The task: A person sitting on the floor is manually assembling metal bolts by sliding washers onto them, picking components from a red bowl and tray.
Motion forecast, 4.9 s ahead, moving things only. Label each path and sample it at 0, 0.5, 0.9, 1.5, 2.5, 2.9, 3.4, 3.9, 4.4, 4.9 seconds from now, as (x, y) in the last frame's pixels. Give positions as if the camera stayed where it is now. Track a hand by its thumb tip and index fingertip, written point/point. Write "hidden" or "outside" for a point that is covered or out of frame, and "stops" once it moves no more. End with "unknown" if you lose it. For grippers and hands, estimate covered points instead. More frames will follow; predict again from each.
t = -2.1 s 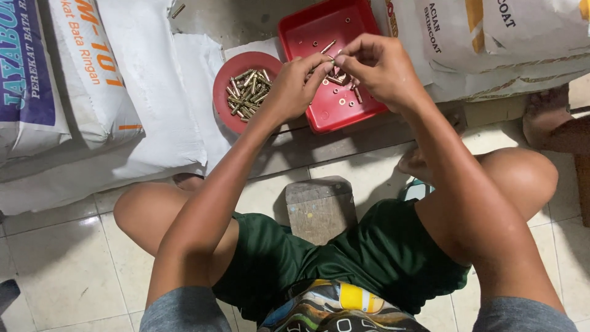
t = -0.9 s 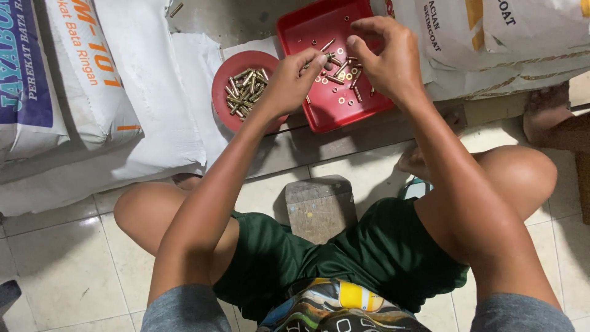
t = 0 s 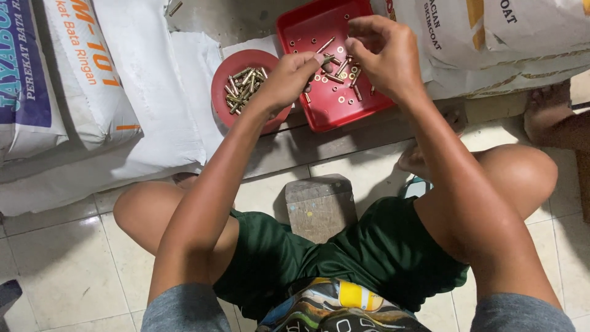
brass anchor bolt: (326, 60) (327, 57) (342, 55) hidden hidden hidden hidden hidden hidden hidden
brass anchor bolt: hidden hidden hidden hidden hidden hidden hidden (280, 60) (335, 55) (337, 56)
left hand: (320, 59)/(332, 72) (312, 63)/(323, 52) (325, 56)/(332, 49) (256, 88)/(257, 84) (254, 115)/(252, 103) (250, 106)/(253, 96) (257, 103)/(259, 96) (277, 61)/(282, 62) (330, 62)/(331, 63) (331, 63)/(334, 67)
right hand: (352, 44)/(350, 27) (346, 62)/(342, 62) (359, 50)/(353, 61) (288, 77)/(281, 69) (272, 102)/(265, 99) (267, 104)/(261, 96) (266, 94)/(257, 70) (291, 57)/(294, 57) (346, 49)/(345, 52) (345, 48)/(346, 67)

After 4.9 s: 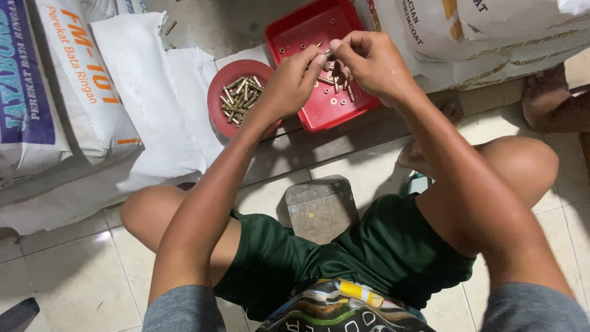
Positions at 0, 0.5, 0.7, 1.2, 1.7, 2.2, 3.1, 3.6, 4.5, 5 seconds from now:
brass anchor bolt: (326, 54) (319, 56) (318, 60) (315, 57) (317, 59) stops
left hand: (321, 61)/(324, 65) (315, 60)/(318, 73) (312, 65)/(316, 79) (312, 63)/(318, 79) (315, 69)/(323, 79) (322, 63)/(328, 72) (324, 70)/(318, 58) (324, 72)/(320, 57) (322, 63)/(317, 58) (319, 62)/(324, 64)
right hand: (334, 46)/(336, 64) (328, 58)/(325, 58) (328, 57)/(322, 57) (324, 61)/(325, 64) (328, 63)/(325, 51) (332, 72)/(325, 51) (336, 56)/(337, 71) (333, 65)/(331, 65) (334, 60)/(331, 59) (331, 58)/(332, 57)

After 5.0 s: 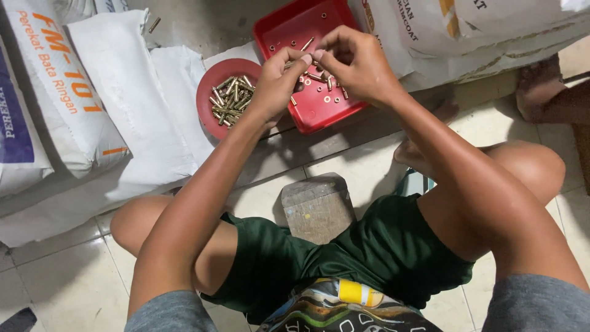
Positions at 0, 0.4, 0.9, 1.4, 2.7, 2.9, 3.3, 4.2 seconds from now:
left hand: (307, 61)/(312, 62) (301, 61)/(302, 66) (305, 59)/(308, 68) (296, 59)/(307, 57) (248, 124)/(245, 112) (248, 123)/(247, 111) (246, 119)/(245, 105) (276, 77)/(281, 75)
right hand: (318, 57)/(320, 55) (327, 61)/(323, 51) (318, 70)/(309, 54) (331, 42)/(332, 6) (282, 102)/(273, 91) (269, 107)/(275, 105) (268, 108)/(270, 103) (291, 63)/(287, 59)

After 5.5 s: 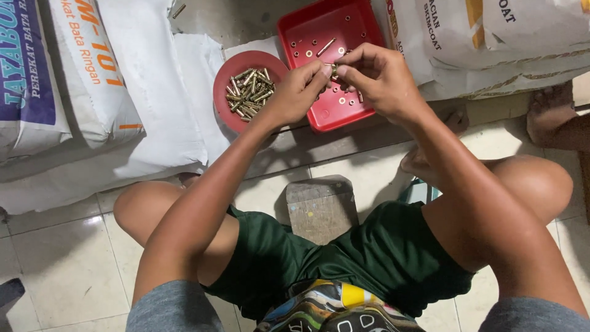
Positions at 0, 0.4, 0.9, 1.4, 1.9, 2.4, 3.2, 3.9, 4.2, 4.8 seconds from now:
brass anchor bolt: (331, 68) (321, 70) (321, 70) (322, 69) (324, 70) (324, 70) (327, 66) (331, 63) (334, 66) (346, 29)
left hand: (328, 71)/(327, 87) (327, 71)/(324, 70) (327, 70)/(326, 70) (327, 69)/(326, 70) (329, 70)/(328, 71) (328, 68)/(328, 72) (328, 66)/(329, 73) (324, 61)/(326, 72) (317, 68)/(330, 62) (271, 70)/(261, 50)
right hand: (341, 74)/(339, 68) (338, 70)/(341, 77) (341, 68)/(341, 61) (340, 76)/(336, 66) (342, 66)/(344, 77) (347, 77)/(344, 64) (355, 46)/(354, 23) (352, 55)/(349, 34) (353, 68)/(350, 63) (374, 25)/(378, 18)

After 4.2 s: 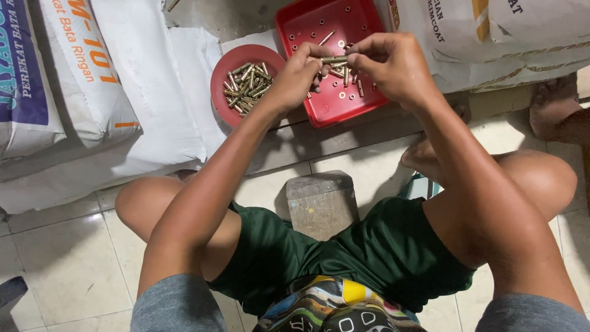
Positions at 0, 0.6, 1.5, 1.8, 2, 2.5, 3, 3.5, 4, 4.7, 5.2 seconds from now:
brass anchor bolt: (334, 60) (346, 21) stops
brass anchor bolt: hidden hidden hidden hidden hidden (314, 62) (326, 77) (321, 82) (320, 83) (329, 79) (330, 77)
left hand: (316, 62)/(330, 55) (270, 65)/(260, 45) (265, 103)/(263, 96) (261, 97)/(262, 98) (258, 84)/(263, 92) (312, 58)/(338, 53) (328, 89)/(331, 80) (329, 87)/(324, 85) (327, 88)/(323, 88) (326, 81)/(322, 99) (327, 80)/(321, 96)
right hand: (354, 61)/(351, 56) (375, 16)/(379, 9) (261, 111)/(259, 107) (255, 107)/(253, 102) (261, 92)/(260, 88) (320, 82)/(325, 73) (338, 74)/(345, 82) (340, 86)/(346, 80) (338, 84)/(338, 79) (338, 94)/(338, 80) (336, 83)/(337, 86)

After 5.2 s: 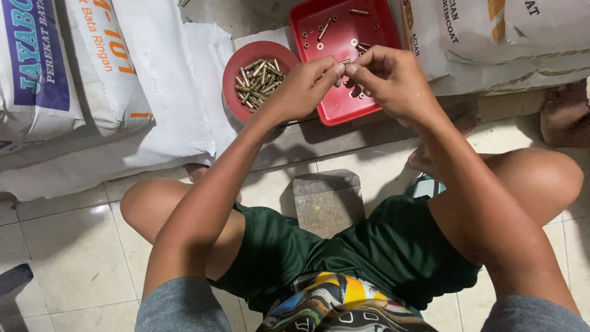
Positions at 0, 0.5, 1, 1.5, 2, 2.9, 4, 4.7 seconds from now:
brass anchor bolt: (342, 66) (343, 66) (342, 67) (343, 65) (343, 62) (342, 65) (342, 61) (351, 56)
left hand: (339, 70)/(332, 87) (339, 68)/(333, 85) (339, 66)/(337, 84) (337, 64)/(337, 83) (337, 57)/(337, 80) (339, 61)/(337, 84) (333, 61)/(343, 76) (329, 52)/(337, 36)
right hand: (348, 72)/(349, 76) (352, 71)/(350, 71) (353, 74)/(351, 63) (353, 75)/(349, 62) (358, 68)/(351, 55) (354, 68)/(352, 61) (374, 45)/(378, 12) (371, 49)/(363, 63)

